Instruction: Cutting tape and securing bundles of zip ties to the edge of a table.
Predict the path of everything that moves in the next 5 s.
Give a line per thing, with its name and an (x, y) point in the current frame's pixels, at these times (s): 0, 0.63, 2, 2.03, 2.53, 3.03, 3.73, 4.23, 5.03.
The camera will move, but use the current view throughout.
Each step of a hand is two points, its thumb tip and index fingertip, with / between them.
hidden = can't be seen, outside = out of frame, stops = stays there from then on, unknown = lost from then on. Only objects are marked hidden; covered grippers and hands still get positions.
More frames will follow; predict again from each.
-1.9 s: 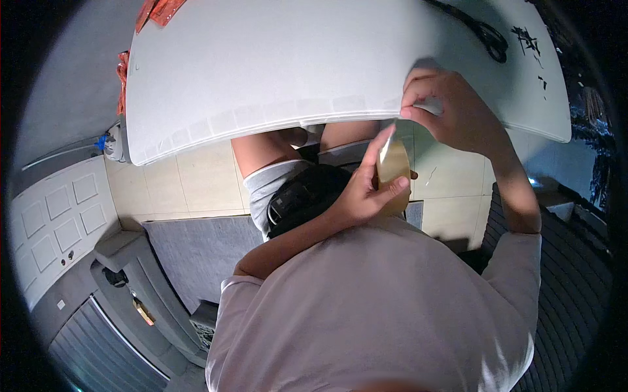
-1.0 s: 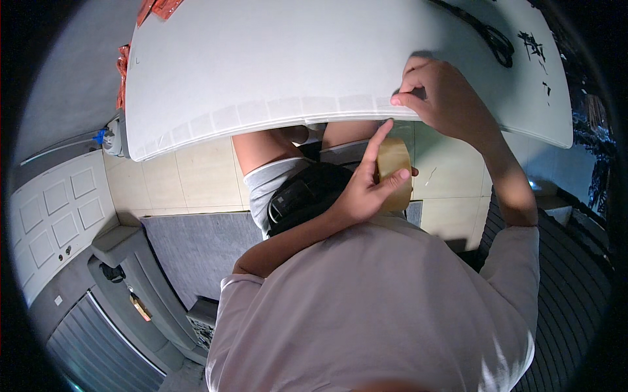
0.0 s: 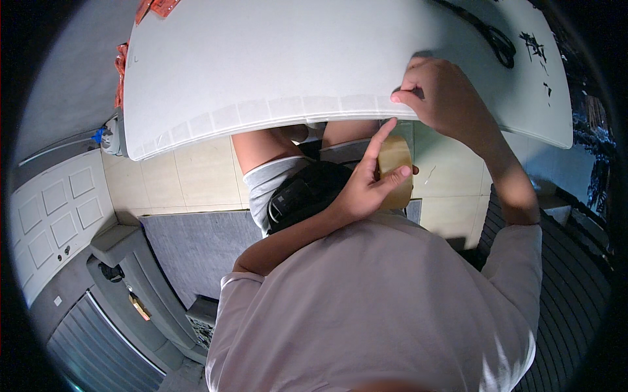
large black scissors: (478, 24) (478, 24) (477, 27) (479, 29) (498, 77) (484, 151) (467, 134) (460, 127) (459, 125)
right hand: (396, 100)/(414, 97) (402, 93)/(420, 81) (504, 56)/(495, 37) (505, 58)/(496, 38) (527, 121)/(521, 95) (513, 212)/(507, 185) (520, 186)/(505, 149) (506, 173)/(501, 144) (497, 165)/(505, 144)

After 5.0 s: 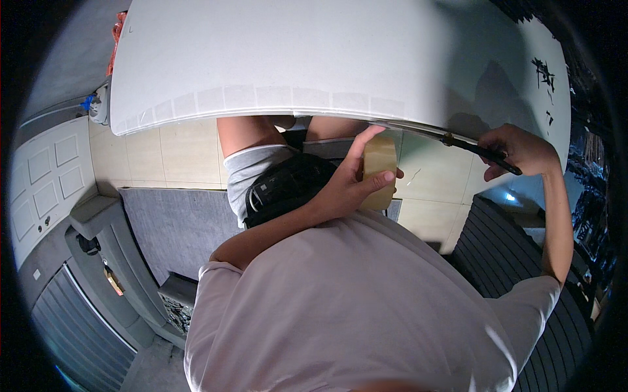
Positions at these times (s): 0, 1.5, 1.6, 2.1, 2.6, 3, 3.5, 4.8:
roll of clear yellowish tape: (380, 171) (396, 188) (398, 189) (407, 193) (408, 188) (406, 186) hidden hidden
large black scissors: (450, 140) (511, 69) stops
left hand: (392, 177)/(383, 128) (406, 197)/(415, 146) (408, 200)/(416, 147) (421, 191)/(423, 160) (419, 195)/(412, 138) (417, 190)/(407, 135) unknown
right hand: (483, 184)/(494, 164) (415, 159)/(419, 155) (420, 159)/(426, 158) (443, 194)/(451, 193) (433, 116)/(438, 115) (428, 110)/(434, 111) stops

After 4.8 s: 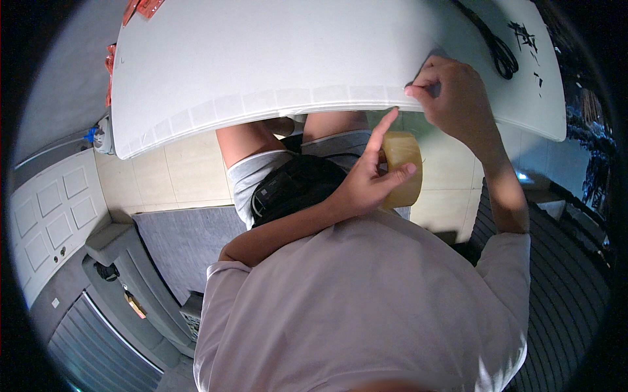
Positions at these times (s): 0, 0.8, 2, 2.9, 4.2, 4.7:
large black scissors: (486, 32) (486, 32) (486, 32) (501, 61) (463, 125) (461, 125)
right hand: (412, 90)/(422, 90) (413, 91)/(420, 79) (494, 77)/(478, 64) (501, 88)/(498, 80) (500, 166)/(496, 146) (497, 163)/(499, 146)

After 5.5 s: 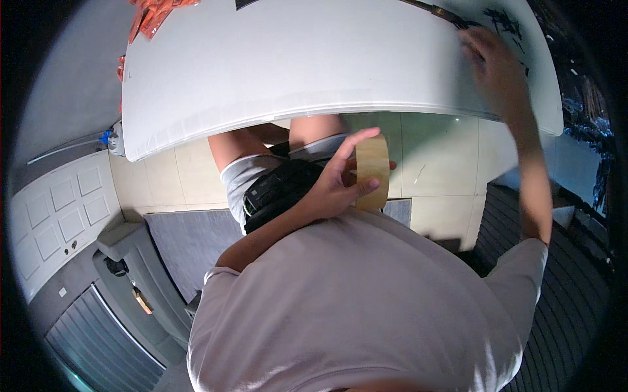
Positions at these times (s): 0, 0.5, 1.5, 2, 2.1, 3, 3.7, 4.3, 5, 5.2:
roll of clear yellowish tape: (372, 172) (393, 175) (393, 169) (393, 166) (393, 166) (392, 164) stops
large black scissors: (444, 15) (457, 22) (457, 22) (457, 22) (457, 22) (457, 22) (457, 22) (455, 20) (480, 146) (480, 146)
left hand: (382, 183)/(376, 131) (401, 187)/(398, 135) (402, 177)/(391, 128) (402, 169)/(388, 118) stops
right hand: (464, 54)/(460, 39) (402, 141)/(411, 141) (399, 100)/(407, 98) (393, 92)/(407, 92) (393, 92)/(406, 92) (397, 88)/(408, 74) (461, 99)/(438, 72) (486, 45)/(475, 25) (525, 195)/(509, 147) (528, 199)/(512, 165)

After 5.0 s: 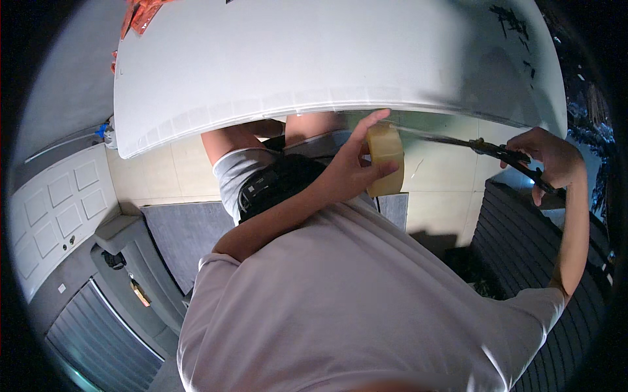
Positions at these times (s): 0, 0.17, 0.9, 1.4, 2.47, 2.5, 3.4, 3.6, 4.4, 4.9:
roll of clear yellowish tape: (386, 159) (384, 158) (388, 159) (388, 159) (385, 182) (385, 180) (394, 172) (395, 172) (405, 175) (414, 169)
large black scissors: (479, 146) (479, 146) (464, 123) (455, 121) (482, 101) (486, 91) (460, 18) stops
left hand: (396, 167)/(385, 115) (394, 166)/(382, 114) (397, 167)/(386, 116) (398, 167)/(388, 121) (393, 190)/(397, 151) (393, 189)/(396, 149) (406, 184)/(405, 145) (408, 189)/(407, 147) (421, 178)/(423, 146) (423, 180)/(419, 126)
right hand: (524, 198)/(509, 148) (527, 202)/(511, 166) (508, 159)/(497, 141) (498, 158)/(490, 142) (517, 130)/(514, 121) (516, 124)/(513, 113) (408, 142)/(418, 142) (410, 142)/(422, 145) (435, 167)/(451, 157) (430, 88)/(438, 89)

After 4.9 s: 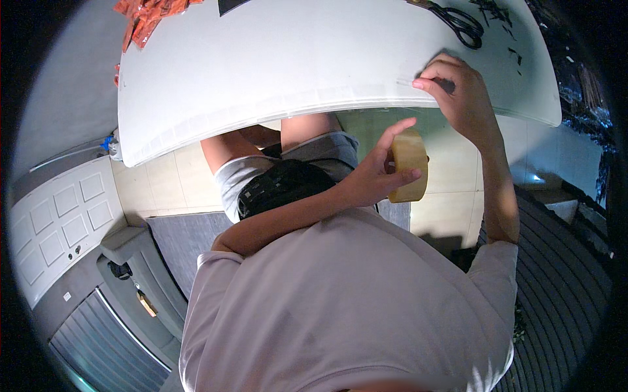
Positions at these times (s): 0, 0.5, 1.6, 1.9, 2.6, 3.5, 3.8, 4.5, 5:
roll of clear yellowish tape: (409, 166) (409, 167) (410, 167) (411, 167) (409, 165) (409, 162) (405, 162) (405, 153) (406, 155)
large black scissors: (440, 11) (440, 11) (440, 11) (440, 11) (440, 11) (431, 8) (430, 6) (485, 145) (495, 127)
left hand: (418, 175)/(412, 123) (418, 177)/(413, 122) (420, 176)/(414, 123) (421, 175)/(415, 123) (421, 175)/(414, 125) (418, 178)/(414, 126) (414, 174)/(407, 121) (416, 164)/(404, 109) (417, 164)/(407, 110)
right hand: (418, 83)/(427, 84) (414, 84)/(425, 84) (409, 86)/(426, 86) (401, 89)/(429, 85) (424, 88)/(448, 75) (467, 30)/(461, 12) (466, 41)/(463, 24) (514, 198)/(507, 154) (519, 139)/(518, 142)

